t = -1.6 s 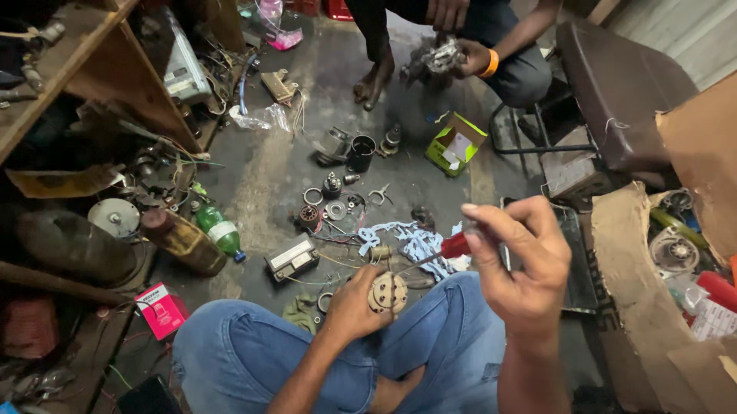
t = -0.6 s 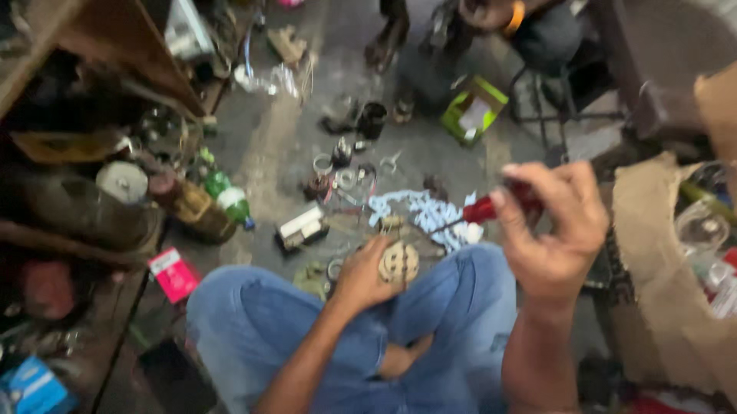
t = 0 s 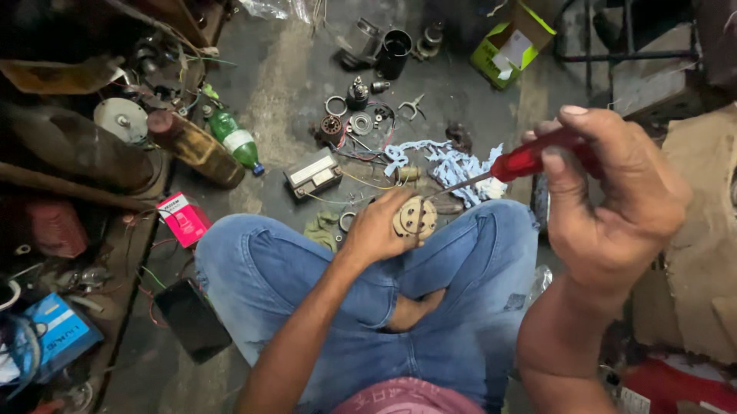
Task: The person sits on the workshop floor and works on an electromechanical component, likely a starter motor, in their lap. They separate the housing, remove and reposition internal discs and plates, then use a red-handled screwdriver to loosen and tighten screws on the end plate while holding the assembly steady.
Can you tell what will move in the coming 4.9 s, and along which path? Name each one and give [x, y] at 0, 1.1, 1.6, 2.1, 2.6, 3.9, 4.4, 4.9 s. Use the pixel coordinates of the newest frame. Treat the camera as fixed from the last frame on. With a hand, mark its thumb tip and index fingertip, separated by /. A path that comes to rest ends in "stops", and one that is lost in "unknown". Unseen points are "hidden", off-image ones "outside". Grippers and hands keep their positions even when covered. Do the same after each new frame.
red-handled screwdriver: [495, 171] [496, 166] [496, 165] [494, 169] [522, 168] [571, 228] [533, 249] [531, 255]
right hand: [548, 148]/[573, 107] [541, 184]/[547, 121] [586, 159]/[604, 132] [578, 169]/[587, 136] [625, 176]/[545, 161] [699, 259]/[678, 249] [713, 299]/[630, 258] [690, 305]/[630, 259]

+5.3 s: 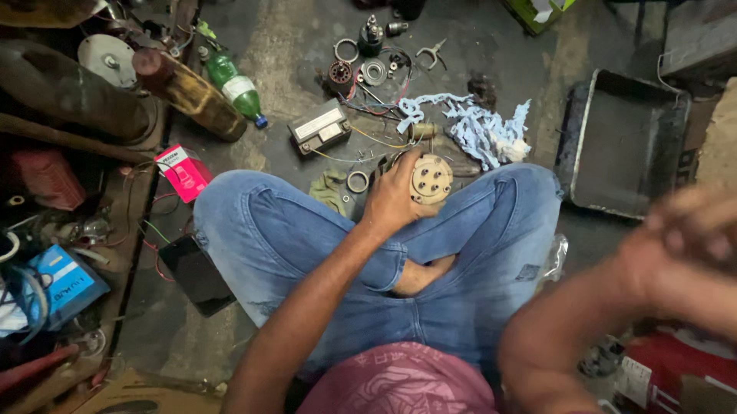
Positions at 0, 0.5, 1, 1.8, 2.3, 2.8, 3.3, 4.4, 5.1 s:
red-handled screwdriver: [525, 161] [499, 108] [492, 115] stops
right hand: [718, 240]/[699, 226] [440, 121]/[445, 116] [380, 149]/[373, 144] [378, 145]/[373, 136] [378, 155]/[368, 146] [417, 98]/[415, 91] [425, 205]/[421, 189] [428, 209]/[422, 189] [443, 190]/[449, 177]

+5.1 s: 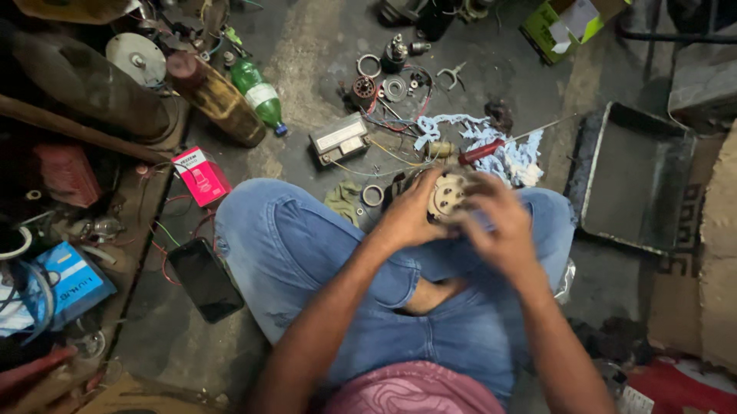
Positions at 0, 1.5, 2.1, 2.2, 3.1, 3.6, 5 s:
left hand: [456, 233]/[443, 167] [463, 230]/[448, 168] [463, 231]/[448, 169] [462, 230]/[449, 167] [401, 143]/[414, 144] [402, 162]/[409, 150] [419, 164]/[414, 164]
right hand: [464, 210]/[470, 197] [388, 178]/[388, 164] [389, 173]/[388, 162] [392, 171]/[390, 160] [451, 159]/[454, 138] [478, 194]/[482, 178] [467, 221]/[471, 208]

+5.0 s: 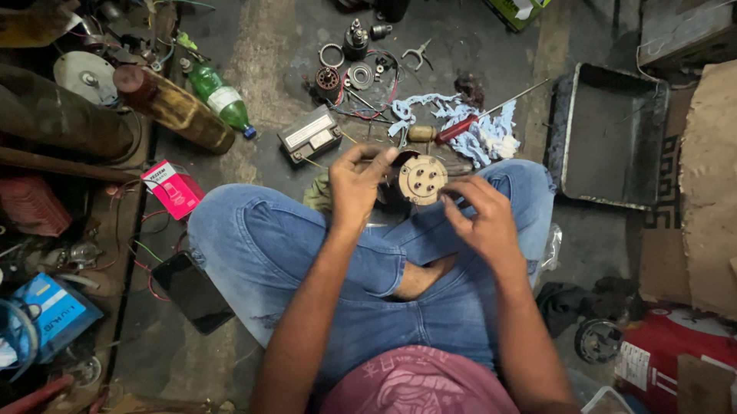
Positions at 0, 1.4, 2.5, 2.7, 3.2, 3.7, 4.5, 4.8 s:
left hand: [390, 150]/[386, 151] [408, 175]/[406, 166] [405, 166]/[404, 155] [406, 167]/[406, 155] [405, 172]/[410, 158] [404, 173]/[404, 163] stops

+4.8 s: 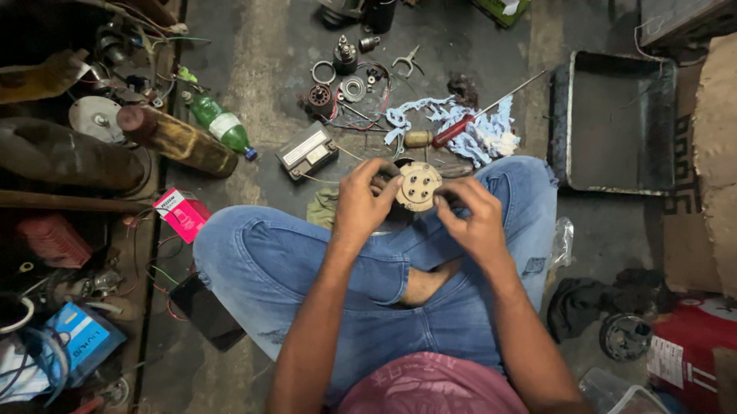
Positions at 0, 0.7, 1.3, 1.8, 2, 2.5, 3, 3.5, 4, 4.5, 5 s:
red-handled screwdriver: [477, 114] [477, 114] [477, 114] [477, 114] [479, 113] [500, 95] [587, 178] [522, 183] [489, 182] [442, 162] [432, 172]
right hand: [437, 200]/[440, 189] [435, 199]/[441, 188] [437, 202]/[440, 187] [461, 154]/[465, 144] [451, 135]/[447, 116] [498, 103]/[504, 84] [673, 182]/[732, 147] [624, 194]/[682, 164] [590, 192]/[643, 164] [414, 161]/[426, 112] [429, 151]/[414, 101]

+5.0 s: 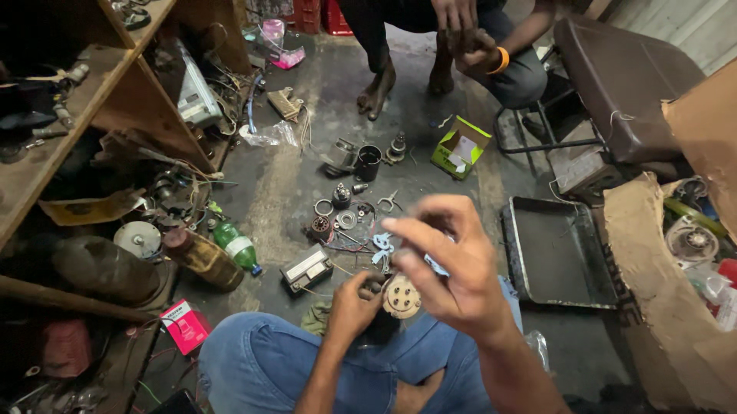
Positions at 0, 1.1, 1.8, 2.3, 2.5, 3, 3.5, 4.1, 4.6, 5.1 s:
red-handled screwdriver: [405, 256] [410, 258] [408, 254] [412, 253] [414, 263] [414, 257] [422, 257] [416, 275] [416, 259] [413, 261]
left hand: [384, 293]/[378, 279] [384, 295]/[380, 283] [383, 297]/[381, 281] [384, 298]/[383, 282] [385, 298]/[383, 283] [391, 313]/[387, 280] [413, 329]/[398, 270] [417, 323]/[399, 269] stops
right hand: [405, 251]/[394, 222] [410, 252]/[408, 223] [422, 242]/[418, 209] [430, 236]/[429, 208] [422, 234]/[437, 211] [417, 235]/[427, 204] [435, 230]/[436, 204] [442, 279]/[436, 267] [446, 220]/[435, 211] [439, 218]/[427, 225]

